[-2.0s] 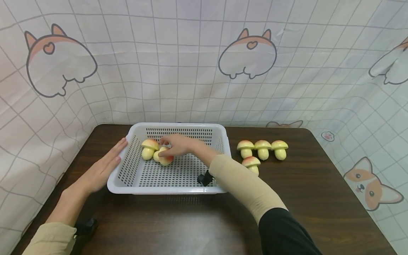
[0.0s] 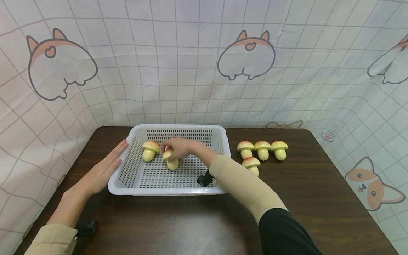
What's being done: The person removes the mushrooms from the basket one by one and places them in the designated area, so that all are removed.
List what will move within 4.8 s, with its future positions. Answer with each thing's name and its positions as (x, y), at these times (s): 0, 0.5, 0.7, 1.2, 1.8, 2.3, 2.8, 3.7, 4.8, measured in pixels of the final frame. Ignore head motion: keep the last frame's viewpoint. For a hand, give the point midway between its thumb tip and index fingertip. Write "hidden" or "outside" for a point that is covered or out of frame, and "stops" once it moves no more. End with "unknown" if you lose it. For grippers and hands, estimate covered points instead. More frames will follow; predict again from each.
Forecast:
yellow toy mushroom with red-tinted cap: (171, 159) (171, 157) (173, 155) (180, 153) (190, 148) (202, 146) (221, 148) (247, 149) (273, 163)
right hand: (167, 156) (167, 153) (169, 151) (175, 150) (185, 145) (197, 144) (216, 145) (242, 147) (266, 158)

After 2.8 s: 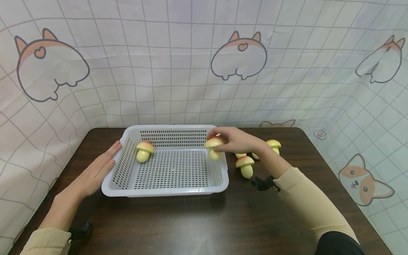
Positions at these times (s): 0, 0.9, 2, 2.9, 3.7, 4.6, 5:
yellow toy mushroom with red-tinted cap: (215, 147) (240, 148) (266, 161) (266, 167) (265, 166) stops
right hand: (210, 144) (235, 146) (259, 156) (261, 161) (263, 159) (262, 159) (264, 156)

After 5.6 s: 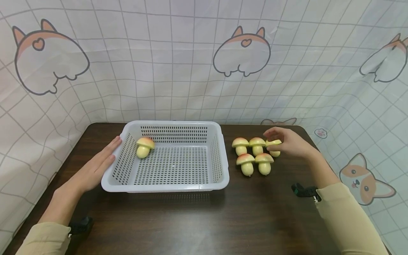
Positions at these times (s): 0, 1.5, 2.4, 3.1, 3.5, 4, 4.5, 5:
yellow toy mushroom with red-tinted cap: (145, 147) (145, 147) (145, 147) (145, 147) (144, 147) (146, 151) (151, 154) (156, 151)
right hand: (262, 142) (195, 122) (165, 132) (149, 141) (146, 142) (145, 147) (146, 151) (150, 149)

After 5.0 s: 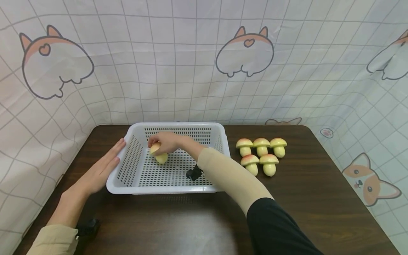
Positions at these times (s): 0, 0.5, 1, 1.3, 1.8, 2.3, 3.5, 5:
yellow toy mushroom with red-tinted cap: (159, 153) (165, 146) (174, 141) (179, 141) (193, 138) (210, 134) (244, 143) (290, 156)
right hand: (154, 150) (160, 145) (168, 141) (173, 140) (186, 136) (204, 131) (237, 139) (282, 150)

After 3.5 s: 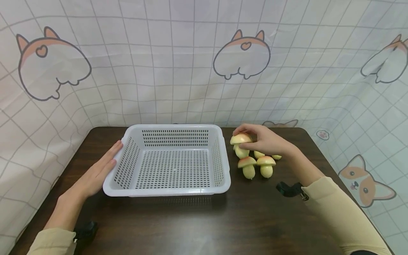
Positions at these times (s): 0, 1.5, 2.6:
yellow toy mushroom with red-tinted cap: (241, 145) (287, 158) (286, 166)
right hand: (234, 141) (279, 152) (278, 159)

